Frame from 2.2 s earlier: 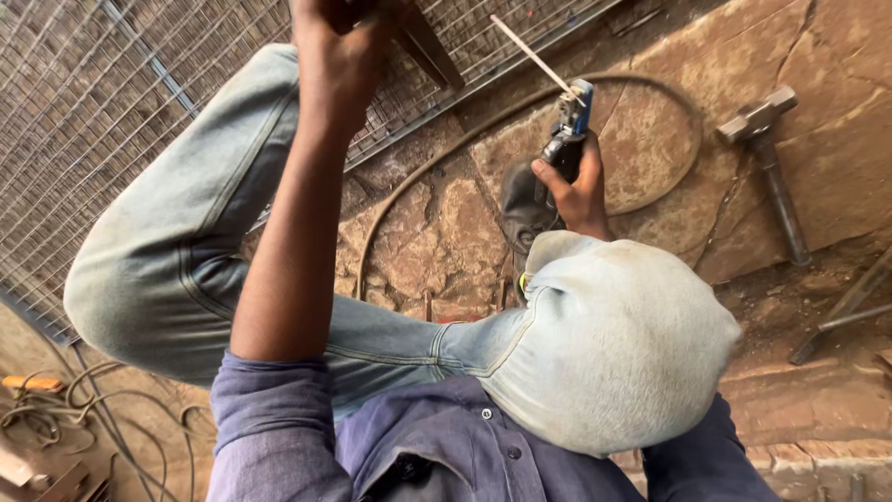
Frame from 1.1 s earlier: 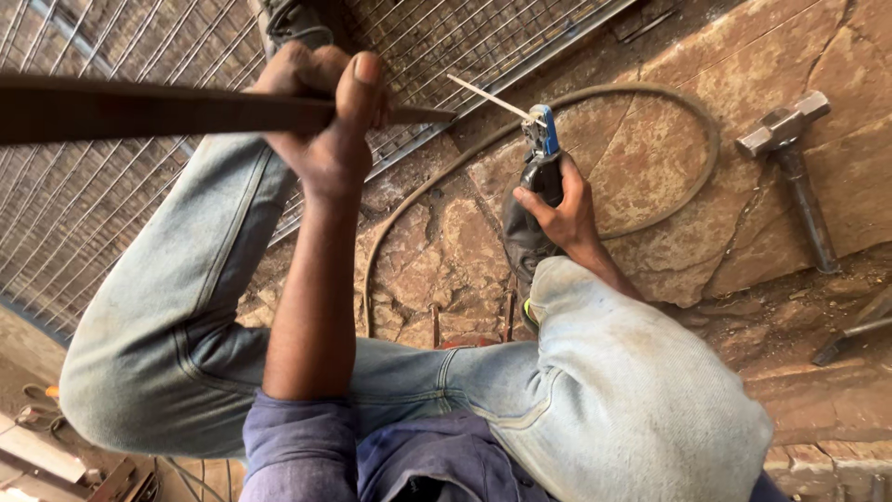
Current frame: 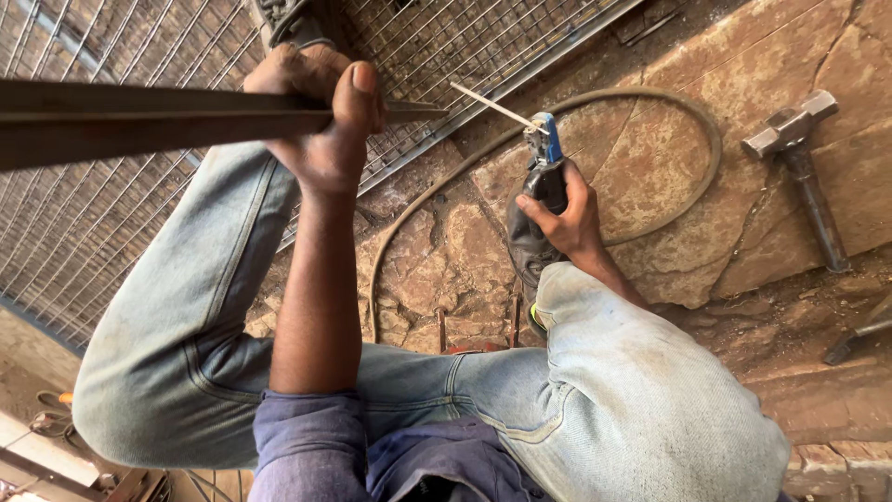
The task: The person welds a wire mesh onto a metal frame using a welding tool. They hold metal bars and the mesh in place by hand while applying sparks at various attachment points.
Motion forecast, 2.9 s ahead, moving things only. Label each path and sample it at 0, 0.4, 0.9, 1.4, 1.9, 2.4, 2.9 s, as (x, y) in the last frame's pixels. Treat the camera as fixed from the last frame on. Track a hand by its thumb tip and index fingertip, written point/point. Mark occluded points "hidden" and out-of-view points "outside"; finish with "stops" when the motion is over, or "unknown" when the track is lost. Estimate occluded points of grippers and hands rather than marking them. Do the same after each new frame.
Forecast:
blue and black welding electrode holder with cable: (546, 163) (542, 159) (538, 159) (549, 154) (539, 154) (539, 155) (669, 162)
long dark angle iron bar: (223, 119) (220, 129) (215, 135) (207, 139) (201, 129) (189, 122) (179, 95)
left hand: (358, 58)/(331, 100) (368, 63)/(350, 100) (369, 65)/(353, 103) (369, 66)/(352, 108) (364, 59)/(351, 96) (368, 55)/(350, 93) (362, 48)/(338, 91)
right hand: (523, 198)/(540, 175) (522, 195)/(535, 172) (517, 194)/(535, 170) (530, 186)/(538, 174) (518, 192)/(533, 174) (520, 192)/(532, 169) (691, 187)/(653, 164)

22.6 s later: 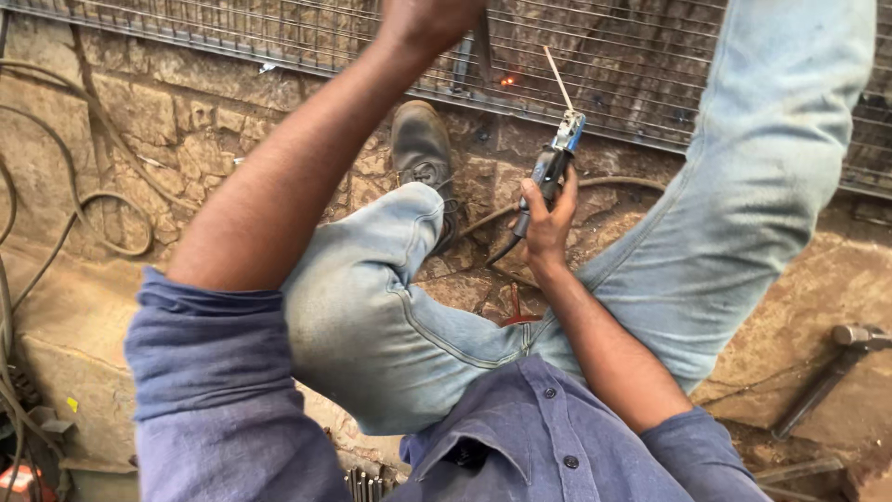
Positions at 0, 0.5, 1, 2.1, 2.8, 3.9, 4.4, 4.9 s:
blue and black welding electrode holder with cable: (553, 165) (544, 158) (540, 161) (547, 157) (541, 157) hidden hidden outside
right hand: (527, 183)/(558, 157) (524, 178)/(555, 152) (530, 175)/(554, 151) (554, 169)/(575, 142) (548, 166)/(567, 144) unknown

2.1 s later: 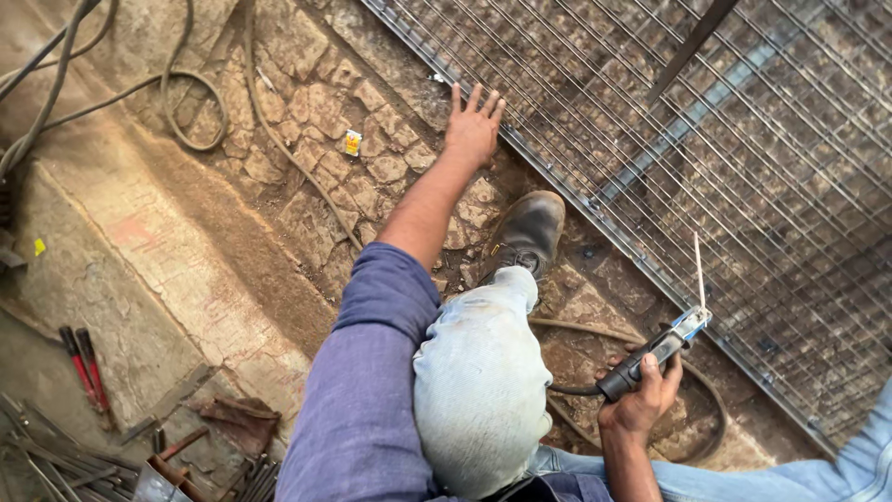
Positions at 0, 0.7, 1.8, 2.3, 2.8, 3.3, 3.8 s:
blue and black welding electrode holder with cable: (655, 353) (646, 346) hidden hidden outside outside hidden
left hand: (496, 170)/(508, 90) (500, 122)/(512, 78) (396, 293)/(361, 240) (394, 314)/(357, 260) (336, 323)/(303, 302) (205, 276)/(194, 265) (469, 47)/outside

